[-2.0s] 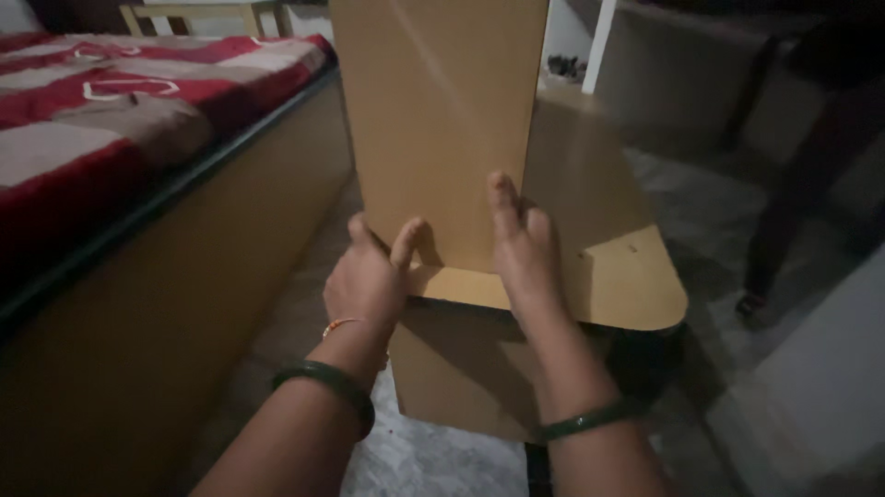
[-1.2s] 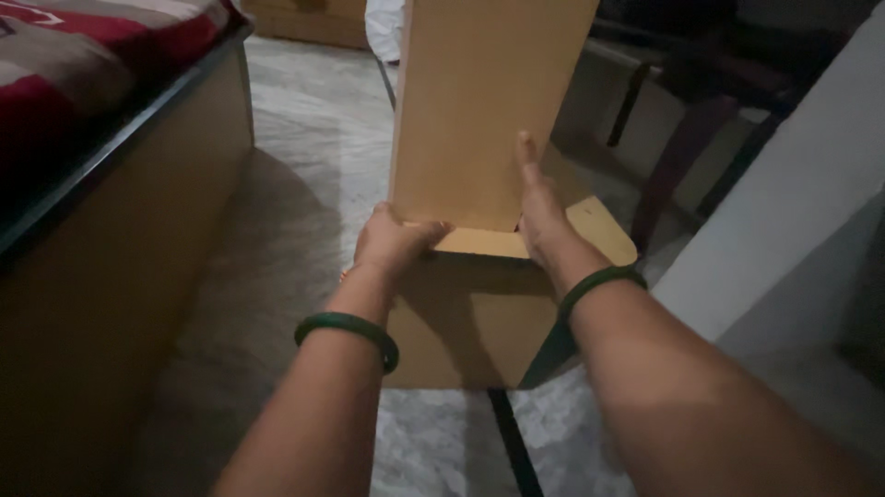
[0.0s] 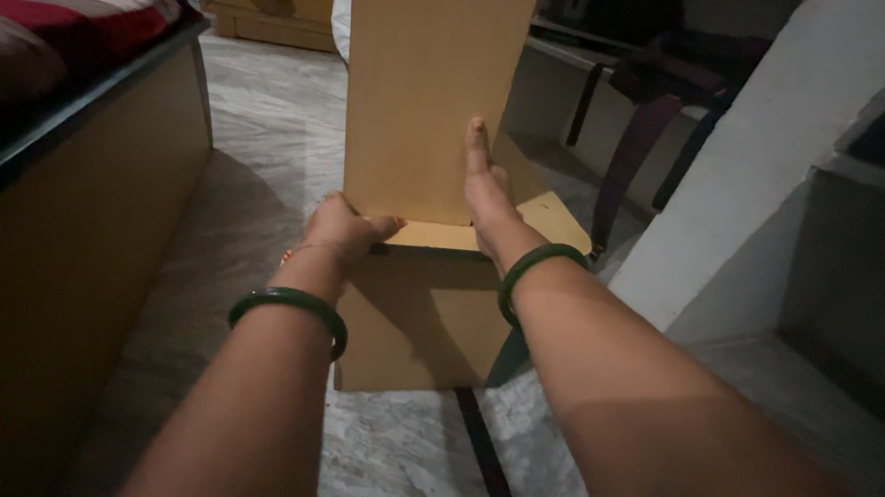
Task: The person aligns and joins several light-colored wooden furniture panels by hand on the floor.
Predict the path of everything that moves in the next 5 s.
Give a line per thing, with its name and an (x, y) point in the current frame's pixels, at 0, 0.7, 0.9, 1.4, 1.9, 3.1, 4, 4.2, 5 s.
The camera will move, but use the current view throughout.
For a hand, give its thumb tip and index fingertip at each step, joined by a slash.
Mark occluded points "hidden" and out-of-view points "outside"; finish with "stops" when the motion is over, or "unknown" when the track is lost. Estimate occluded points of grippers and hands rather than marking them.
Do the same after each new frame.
left hand: (400, 221)/(376, 212) (393, 229)/(351, 206) (377, 218)/(311, 160) (549, 277)/(569, 232) (558, 248)/(553, 217) (554, 271)/(553, 230) (367, 156)/(326, 129) (356, 172)/(310, 169) (376, 219)/(339, 217)
right hand: (477, 120)/(481, 147) (516, 143)/(496, 162) (534, 202)/(550, 206) (553, 210)/(540, 232) (557, 209)/(543, 217) (549, 220)/(541, 235) (541, 211)/(559, 214) (505, 155)/(497, 194) (472, 128)/(464, 159)

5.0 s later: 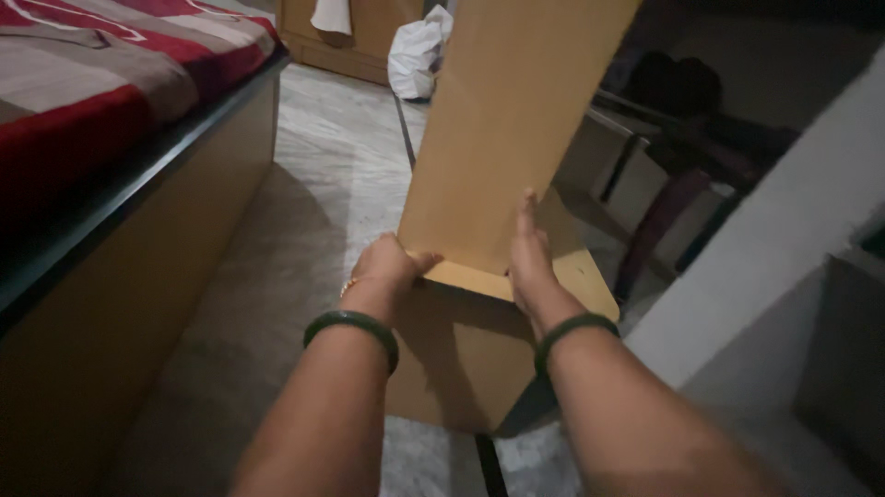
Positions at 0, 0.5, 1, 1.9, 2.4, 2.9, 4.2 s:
left hand: (439, 258)/(405, 251) (440, 269)/(414, 264) (418, 214)/(389, 181) (554, 304)/(562, 277) (555, 299)/(557, 271) (555, 303)/(560, 277) (428, 259)/(388, 239)
right hand: (531, 194)/(515, 214) (534, 198)/(517, 217) (535, 214)/(527, 220) (591, 271)/(572, 285) (588, 269)/(565, 277) (586, 275)/(566, 287) (538, 210)/(510, 220)

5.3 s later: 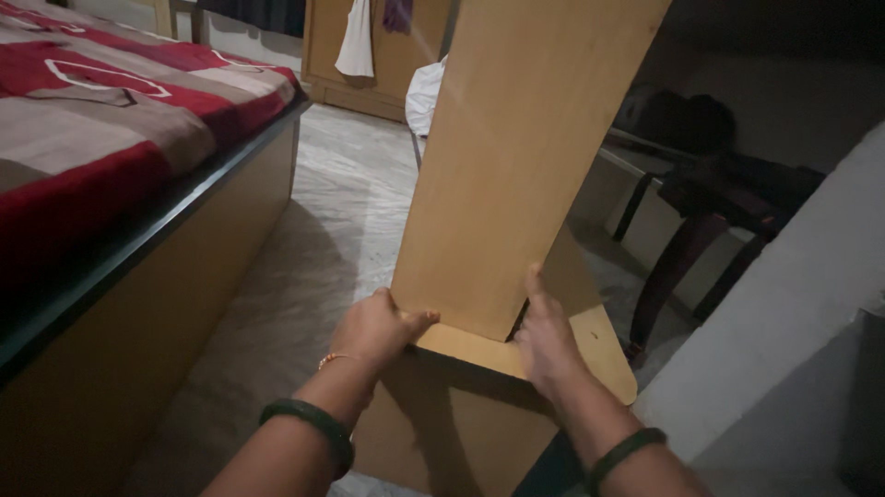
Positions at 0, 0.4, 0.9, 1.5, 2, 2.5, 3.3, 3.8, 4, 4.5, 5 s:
left hand: (434, 316)/(397, 307) (435, 310)/(398, 304) (437, 320)/(395, 305) (443, 320)/(410, 323) (437, 323)/(406, 313) (430, 275)/(426, 278) (442, 316)/(435, 294) (444, 320)/(434, 294) (444, 320)/(416, 288) (444, 322)/(398, 247) (525, 404)/(551, 360)
right hand: (537, 270)/(505, 274) (533, 263)/(508, 300) (545, 264)/(516, 267) (541, 255)/(527, 266) (541, 263)/(530, 271) (537, 258)/(523, 262) (533, 253)/(510, 266) (536, 259)/(529, 276) (539, 266)/(527, 284) (564, 306)/(575, 304) (595, 330)/(582, 354)

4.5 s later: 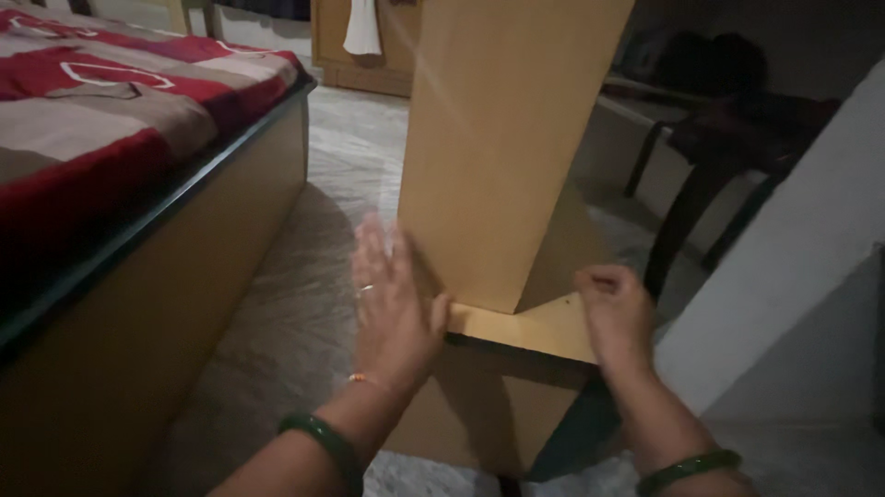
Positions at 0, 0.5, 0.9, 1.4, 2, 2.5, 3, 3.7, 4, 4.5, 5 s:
light wooden cabinet with tall upper section: (495, 276) (503, 279) (498, 277) (503, 280) (500, 275) (497, 270) (501, 278) (482, 297) (484, 294) (488, 289) (497, 282)
left hand: (450, 296)/(396, 220) (538, 378)/(565, 331) (545, 371)/(564, 320) (547, 376)/(567, 323) (543, 368)/(564, 318) (540, 383)/(560, 321) (573, 406)/(573, 343) (424, 206)/(381, 201) (426, 218)/(407, 236) (428, 224)/(408, 242) (451, 289)/(445, 291)
right hand: (580, 274)/(593, 272) (615, 298)/(602, 324) (615, 299)/(600, 322) (620, 303)/(598, 322) (622, 302)/(598, 308) (621, 310)/(608, 320) (631, 316)/(610, 327) (563, 230)/(546, 239) (565, 241)/(546, 240) (541, 235)/(543, 254) (550, 228)/(538, 242)

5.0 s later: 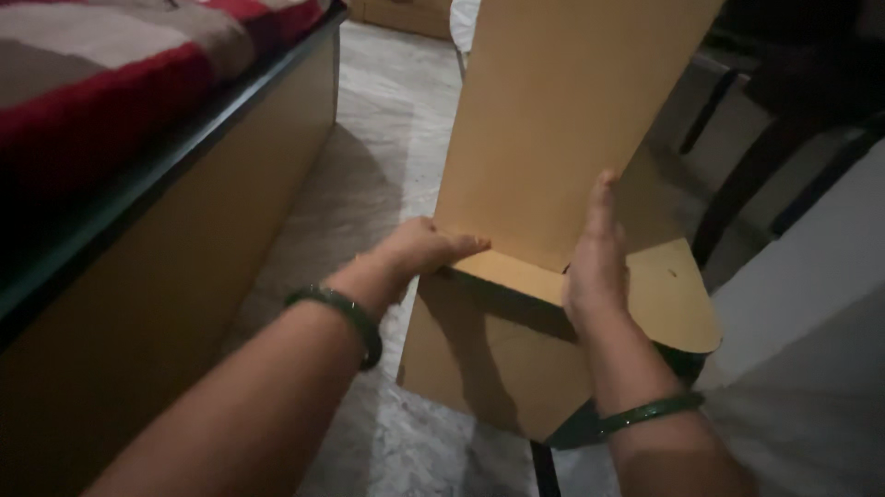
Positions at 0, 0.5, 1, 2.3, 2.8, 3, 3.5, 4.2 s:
left hand: (490, 240)/(481, 243) (486, 203)/(478, 186) (481, 202)/(470, 187) (490, 239)/(468, 193) (486, 243)/(469, 195) (486, 245)/(462, 192) (482, 259)/(455, 249) (486, 251)/(457, 243)
right hand: (612, 178)/(588, 197) (615, 185)/(592, 203) (619, 181)/(597, 197) (614, 187)/(589, 197) (612, 184)/(584, 205) (612, 185)/(590, 210) (609, 187)/(598, 227) (612, 174)/(583, 206)

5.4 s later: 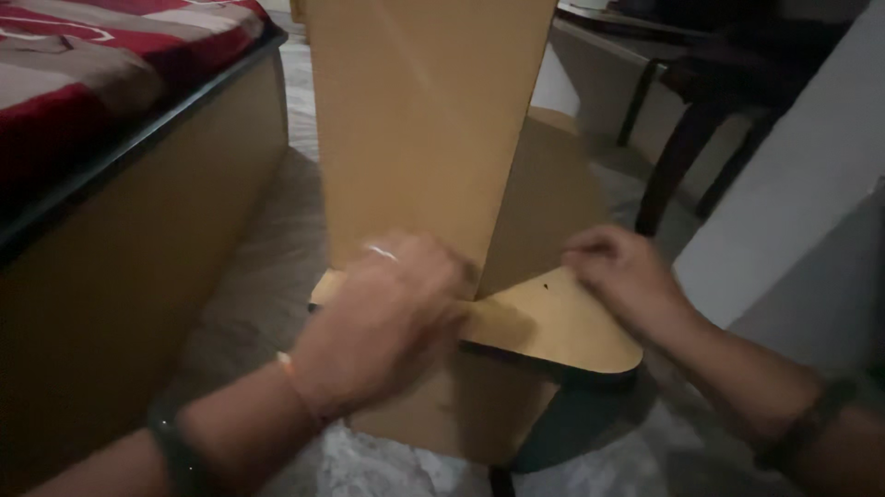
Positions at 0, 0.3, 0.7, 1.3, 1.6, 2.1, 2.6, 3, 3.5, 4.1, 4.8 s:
light wooden cabinet with tall upper section: (454, 260) (465, 269) (462, 270) (463, 266) (464, 269) (458, 269) (462, 268) (461, 267) (462, 274) (443, 239) (414, 261)
left hand: (457, 323)/(459, 294) (576, 386)/(600, 319) (569, 340)/(571, 290) (570, 325)/(566, 285) (567, 330)/(565, 298) (563, 335)/(563, 289) (563, 334)/(569, 285) (557, 341)/(554, 311) (558, 344)/(562, 296) (513, 370)/(532, 325) (332, 250)/(323, 246)
right hand: (573, 262)/(576, 249) (602, 269)/(584, 284) (624, 290)/(597, 301) (619, 295)/(594, 295) (616, 293)/(595, 294) (616, 295)/(597, 301) (609, 296)/(586, 304) (610, 300)/(588, 310) (612, 308)/(588, 319) (622, 297)/(600, 308) (454, 247)/(479, 273)

